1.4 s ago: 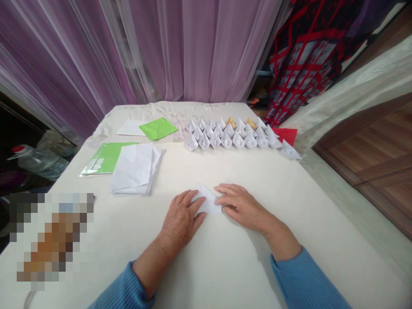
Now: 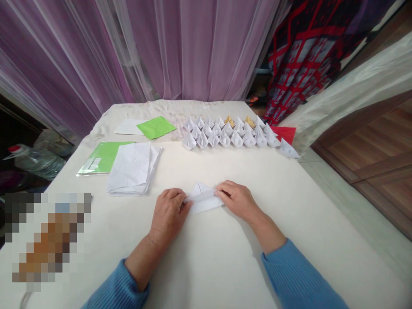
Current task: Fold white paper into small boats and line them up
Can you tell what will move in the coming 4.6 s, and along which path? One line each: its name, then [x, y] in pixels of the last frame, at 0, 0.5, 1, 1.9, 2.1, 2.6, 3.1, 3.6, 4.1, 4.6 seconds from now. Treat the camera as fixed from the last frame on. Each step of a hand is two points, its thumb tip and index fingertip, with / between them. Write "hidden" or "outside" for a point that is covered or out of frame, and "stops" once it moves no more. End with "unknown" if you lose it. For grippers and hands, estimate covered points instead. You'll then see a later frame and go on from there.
left hand: [190, 200]/[188, 203] [190, 198]/[187, 201] [190, 197]/[186, 201] [187, 198]/[189, 199] [195, 199]/[190, 198] [193, 198]/[189, 197] [184, 200]/[186, 200] [197, 198]/[187, 198] [183, 200]/[184, 200] [179, 201]/[179, 196]
right hand: [217, 191]/[213, 194] [215, 189]/[216, 192] [215, 188]/[216, 192] [218, 190]/[213, 190] [206, 193]/[212, 190] [209, 192]/[214, 189] [218, 189]/[217, 189] [209, 194]/[215, 187] [211, 193]/[217, 192] [214, 192]/[216, 193]

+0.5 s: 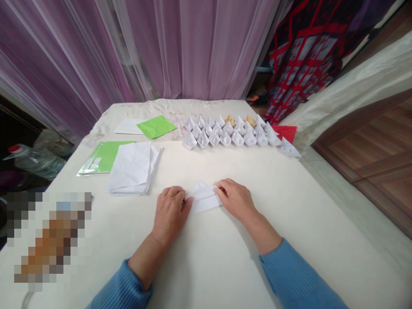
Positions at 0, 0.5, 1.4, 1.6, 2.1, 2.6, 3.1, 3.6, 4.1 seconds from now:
left hand: [191, 198]/[188, 201] [191, 196]/[187, 201] [188, 197]/[190, 198] [196, 199]/[191, 197] [194, 198]/[190, 197] [185, 200]/[187, 199] [197, 197]/[188, 198] [184, 200]/[185, 199] [179, 200]/[180, 195]
right hand: [216, 188]/[217, 191] [216, 187]/[217, 191] [219, 189]/[214, 189] [207, 192]/[213, 189] [210, 191]/[215, 189] [219, 189]/[218, 189] [210, 193]/[216, 187] [212, 193]/[218, 191] [215, 191]/[217, 193]

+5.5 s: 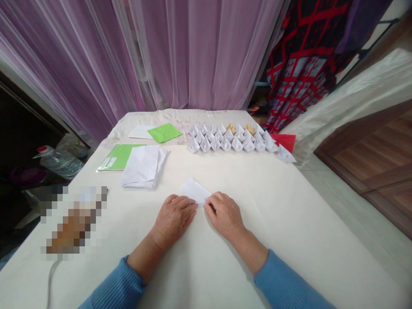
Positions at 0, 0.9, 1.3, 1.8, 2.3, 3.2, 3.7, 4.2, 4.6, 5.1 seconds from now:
white folded paper sheet: [194, 193] [194, 193] [195, 192] [202, 193] [209, 200] stops
left hand: [195, 211]/[198, 208] [196, 214]/[201, 208] [197, 210]/[200, 208] [196, 209]/[200, 207] [203, 204]/[201, 205] [198, 203]/[205, 190] [200, 204]/[206, 192] [200, 204]/[207, 189] stops
right hand: [208, 203]/[208, 207] [209, 202]/[208, 204] [200, 184]/[193, 179] [204, 183]/[204, 186] [215, 186]/[214, 189] [214, 184]/[212, 186] [215, 187]/[212, 189] [216, 188]/[212, 190] [212, 184]/[213, 184] [217, 184]/[215, 185]

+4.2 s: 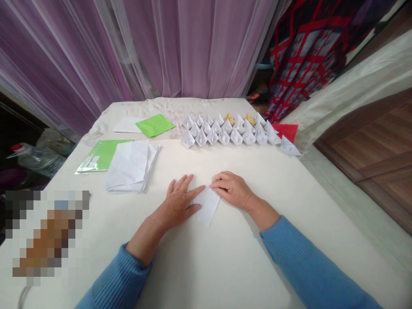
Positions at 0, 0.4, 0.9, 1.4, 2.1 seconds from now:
left hand: [197, 205]/[204, 188] [198, 205]/[204, 188] [197, 203]/[205, 188] [198, 202]/[209, 192] [211, 220]/[207, 206]
right hand: [214, 187]/[210, 190] [209, 183]/[211, 183] [215, 182]/[213, 184] [222, 192]/[217, 192] [226, 201]/[213, 184]

